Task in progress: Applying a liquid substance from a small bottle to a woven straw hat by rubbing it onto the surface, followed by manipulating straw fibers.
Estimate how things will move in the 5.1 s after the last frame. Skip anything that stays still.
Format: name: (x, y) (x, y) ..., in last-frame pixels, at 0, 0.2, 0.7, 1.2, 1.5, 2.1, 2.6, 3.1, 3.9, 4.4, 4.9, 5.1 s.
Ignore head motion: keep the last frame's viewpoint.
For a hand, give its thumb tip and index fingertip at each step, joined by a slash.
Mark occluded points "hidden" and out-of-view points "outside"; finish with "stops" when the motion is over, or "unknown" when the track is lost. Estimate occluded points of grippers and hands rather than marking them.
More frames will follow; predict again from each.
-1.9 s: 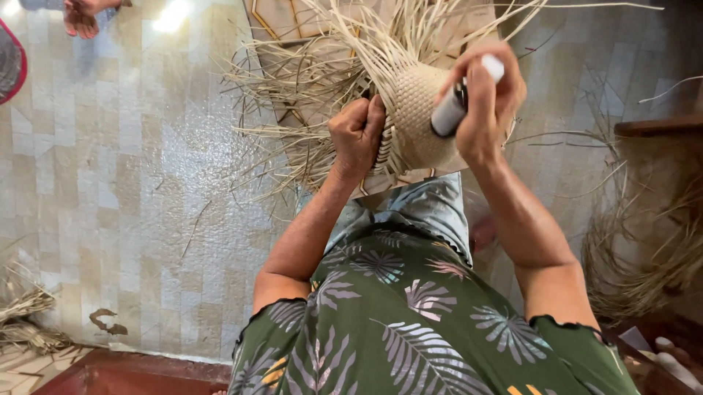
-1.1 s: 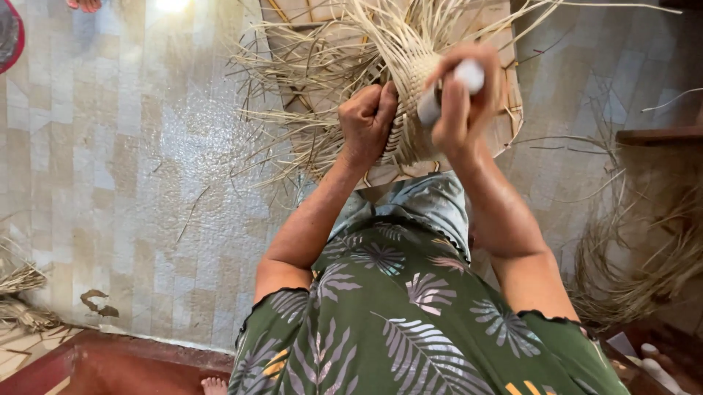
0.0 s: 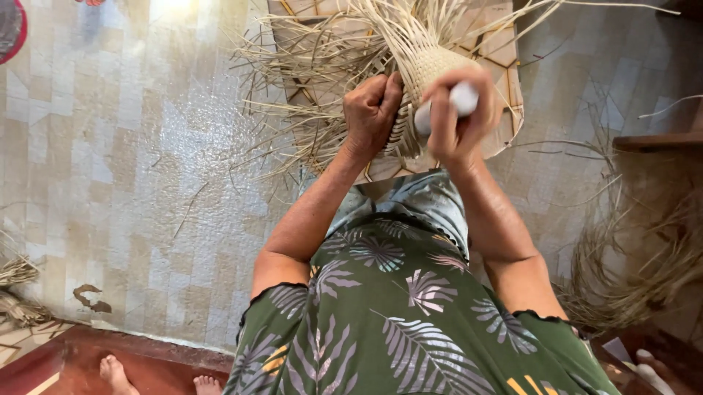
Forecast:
small dark bottle with white cap: (446, 108) (464, 87) (448, 92) (444, 90) (445, 94) (444, 93) (462, 121) (458, 150) (439, 75) (451, 62) (466, 85) (449, 17)
right hand: (446, 91)/(440, 89) (445, 60)/(452, 64) (424, 96)/(443, 88) (421, 93)/(440, 85) (419, 100)/(438, 88) (421, 99)/(435, 87) (469, 114)/(453, 98) (466, 154)/(450, 129) (460, 68)/(432, 55) (456, 41)/(440, 43) (482, 66)/(462, 60) outside

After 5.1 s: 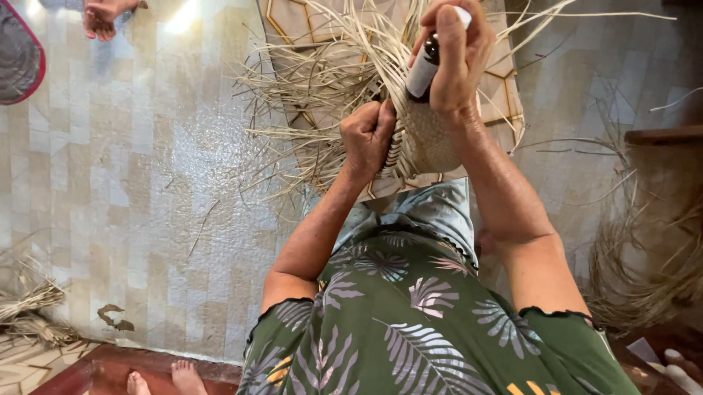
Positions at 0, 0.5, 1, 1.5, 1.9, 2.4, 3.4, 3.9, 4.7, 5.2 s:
small dark bottle with white cap: (432, 55) (457, 67) (477, 98) (497, 101) (458, 53) (456, 62) (452, 78) (463, 134) (444, 108) (435, 113)
right hand: (448, 24)/(427, 26) (463, 38)/(444, 46) (487, 66)/(470, 70) (516, 65)/(491, 66) (483, 1)/(460, 16) unknown

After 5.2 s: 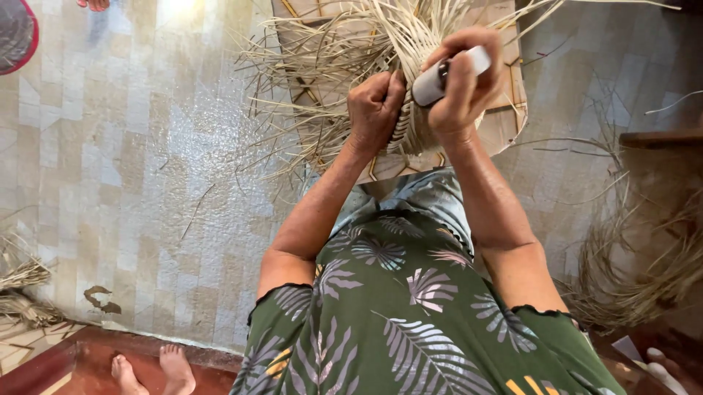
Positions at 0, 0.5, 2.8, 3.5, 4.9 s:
small dark bottle with white cap: (448, 77) (453, 61) hidden hidden hidden
partly woven straw hat: (428, 105) (429, 99) (445, 75) (439, 79) (452, 76)
left hand: (398, 72)/(386, 103) (400, 72)/(386, 104) (402, 63)/(387, 94) (402, 65)/(387, 92) (427, 59)/(426, 32)
right hand: (462, 67)/(445, 60) (459, 40)/(447, 39) outside (430, 67)/(437, 47) (453, 14)/outside

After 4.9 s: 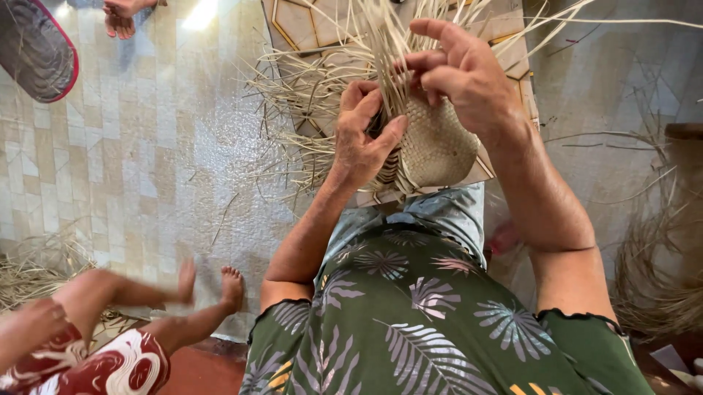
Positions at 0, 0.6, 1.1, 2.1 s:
left hand: (404, 119)/(402, 92) (373, 126)/(385, 117) (386, 125)/(373, 148) (385, 122)/(380, 145)
right hand: (427, 76)/(409, 29) (370, 87)/(372, 21) (398, 55)/(392, 30) (485, 176)/(480, 148)

